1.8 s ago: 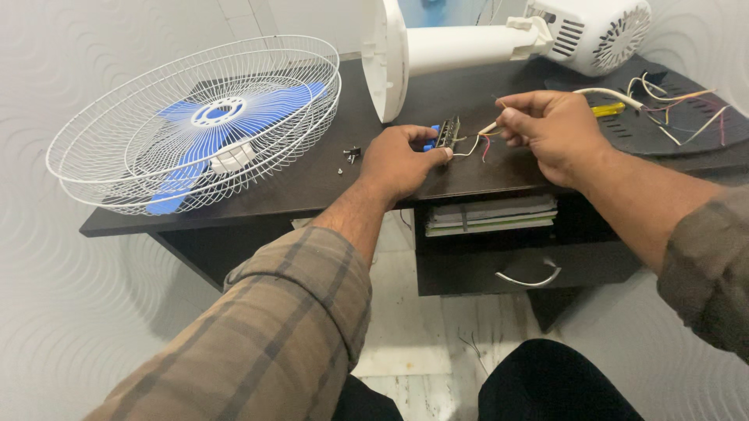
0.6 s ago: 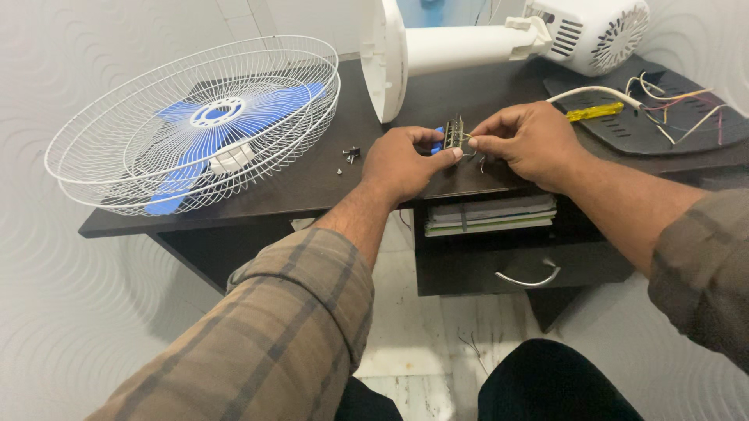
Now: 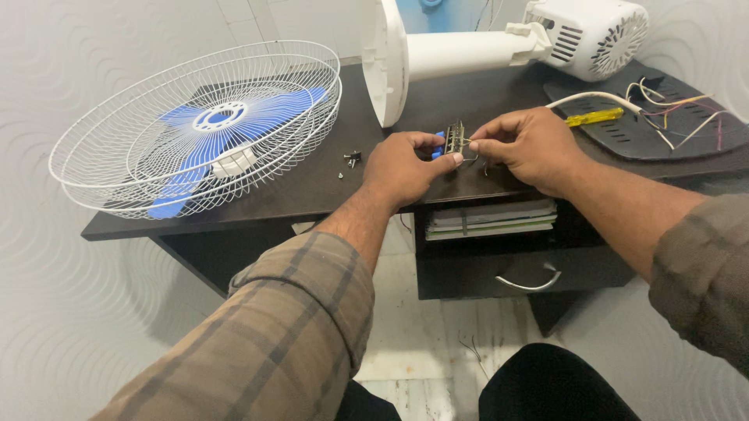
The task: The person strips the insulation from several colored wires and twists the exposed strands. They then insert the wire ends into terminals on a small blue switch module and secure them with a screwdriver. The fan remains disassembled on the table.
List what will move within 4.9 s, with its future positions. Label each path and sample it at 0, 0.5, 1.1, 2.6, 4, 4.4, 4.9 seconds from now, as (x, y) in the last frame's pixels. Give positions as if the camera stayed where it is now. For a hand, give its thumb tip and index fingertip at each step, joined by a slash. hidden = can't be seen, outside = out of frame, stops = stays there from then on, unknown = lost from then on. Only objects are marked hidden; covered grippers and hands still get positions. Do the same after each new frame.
left hand: (461, 163)/(440, 147) (457, 164)/(439, 146) (450, 149)/(444, 151) (445, 138)/(442, 156) (446, 141)/(440, 153) (433, 131)/(428, 150) (450, 158)/(439, 138)
right hand: (475, 148)/(473, 145) (477, 145)/(476, 144) (470, 157)/(463, 153) (466, 158)/(461, 159) (465, 157)/(460, 157) (465, 152)/(459, 154) (472, 147)/(470, 145)

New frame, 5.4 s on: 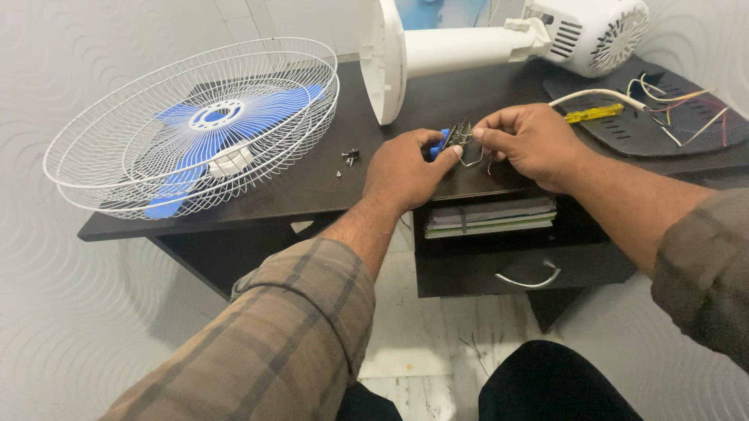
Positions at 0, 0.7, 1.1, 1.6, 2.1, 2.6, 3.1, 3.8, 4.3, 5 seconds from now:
switch module with blue buttons: (453, 139) (454, 141) (457, 146) (456, 149) (453, 151) (459, 151) (457, 162) (456, 162) (458, 164) (458, 152)
left hand: (459, 152)/(442, 142) (465, 158)/(442, 143) (451, 141)/(448, 139) (461, 156)/(451, 147) (467, 165)/(457, 146) (453, 143)/(460, 137) (459, 147)/(457, 141) (454, 145)/(454, 143) (462, 149)/(458, 144) (466, 171)/(449, 133)
right hand: (476, 135)/(474, 141) (474, 136)/(474, 143) (474, 141)/(471, 144) (474, 149)/(471, 150) (474, 151)/(476, 154) (471, 151)/(470, 151) (473, 152)/(468, 152) (469, 145)/(461, 148) (467, 145)/(464, 154) (475, 136)/(471, 149)

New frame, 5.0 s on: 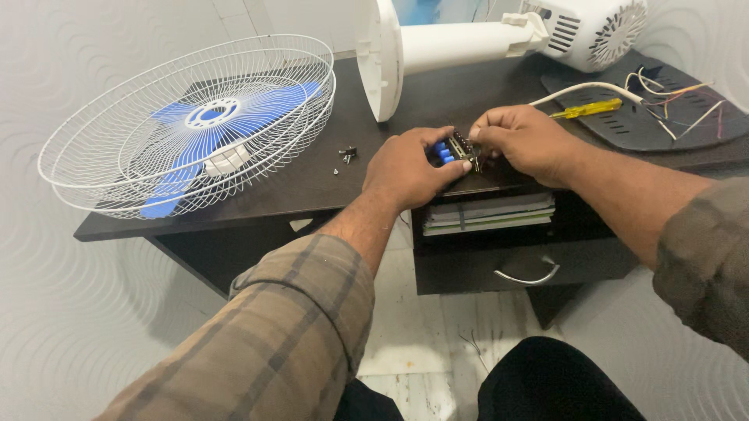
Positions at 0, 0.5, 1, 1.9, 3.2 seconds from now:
switch module with blue buttons: (456, 150) (457, 151) (448, 150) (441, 152) (450, 153)
white cable with colored wires: (575, 87) (574, 88) (576, 89) (584, 96) (594, 91)
left hand: (465, 169)/(448, 131) (466, 169)/(451, 133) (448, 170)/(444, 132) (441, 165)/(456, 134) (446, 172)/(455, 129)
right hand: (474, 134)/(470, 147) (473, 139)/(470, 148) (501, 116)/(494, 110) (489, 129)/(486, 124) (493, 118)/(496, 110)

